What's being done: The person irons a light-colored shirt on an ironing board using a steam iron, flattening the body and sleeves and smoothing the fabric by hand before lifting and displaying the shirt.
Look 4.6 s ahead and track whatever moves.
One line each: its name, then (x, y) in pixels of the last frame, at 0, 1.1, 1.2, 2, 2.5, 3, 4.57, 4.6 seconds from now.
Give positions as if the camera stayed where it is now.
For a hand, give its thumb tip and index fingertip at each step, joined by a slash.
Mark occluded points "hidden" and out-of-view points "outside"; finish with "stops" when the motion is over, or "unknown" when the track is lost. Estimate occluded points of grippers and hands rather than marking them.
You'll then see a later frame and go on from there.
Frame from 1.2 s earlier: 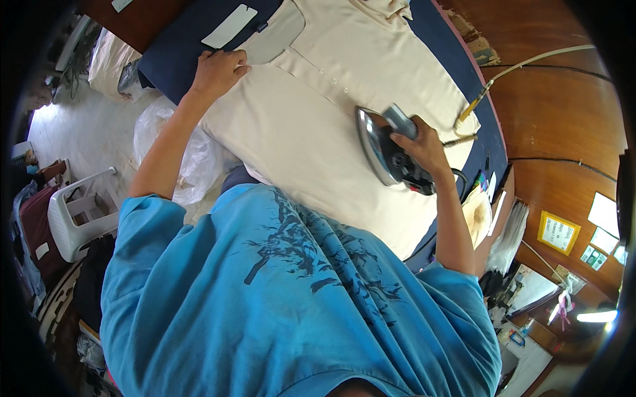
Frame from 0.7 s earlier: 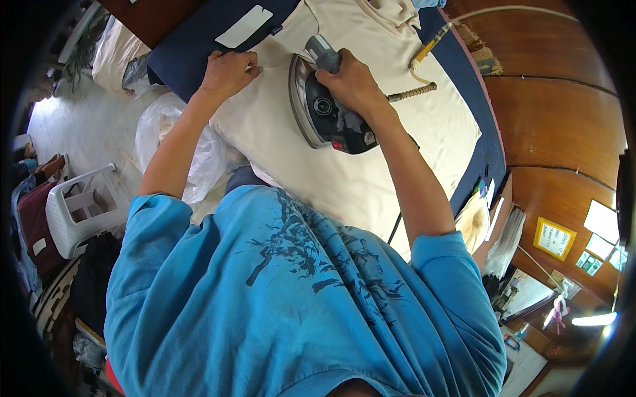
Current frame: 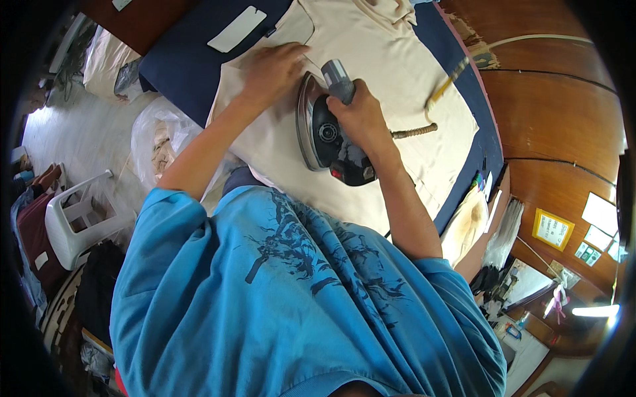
black steam iron: (334, 129) (424, 163) (441, 184) (471, 233) (471, 233) (471, 233) hidden hidden
cream shirt: (363, 114) (363, 114) (363, 114) (363, 114) (408, 179) (391, 186) (342, 165) (331, 179)
left hand: (304, 66)/(308, 50) (212, 95)/(200, 86) (214, 91)/(198, 82) (199, 81)/(186, 77) (209, 80)/(196, 77) (201, 75)/(192, 74) (234, 227)/(243, 211) (212, 237)/(222, 219)
right hand: (335, 98)/(351, 94) (434, 145)/(442, 134) (454, 170)/(462, 157) (460, 193)/(462, 193) (443, 182)/(445, 186) (437, 178)/(452, 172) outside outside

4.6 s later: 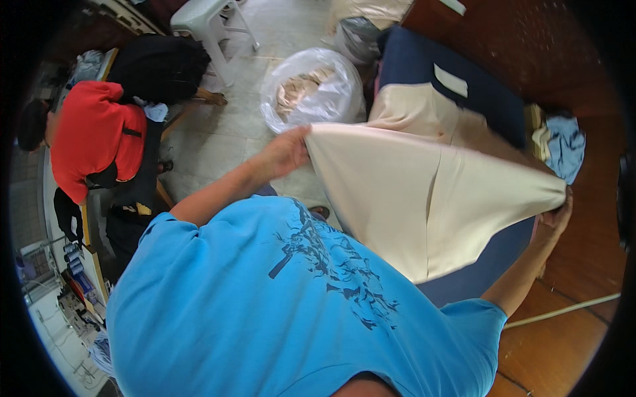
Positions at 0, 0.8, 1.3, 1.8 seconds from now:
cream shirt: (432, 179) outside outside outside
left hand: (310, 123)/(325, 130) outside outside outside
right hand: (566, 188)/(561, 179) outside outside outside

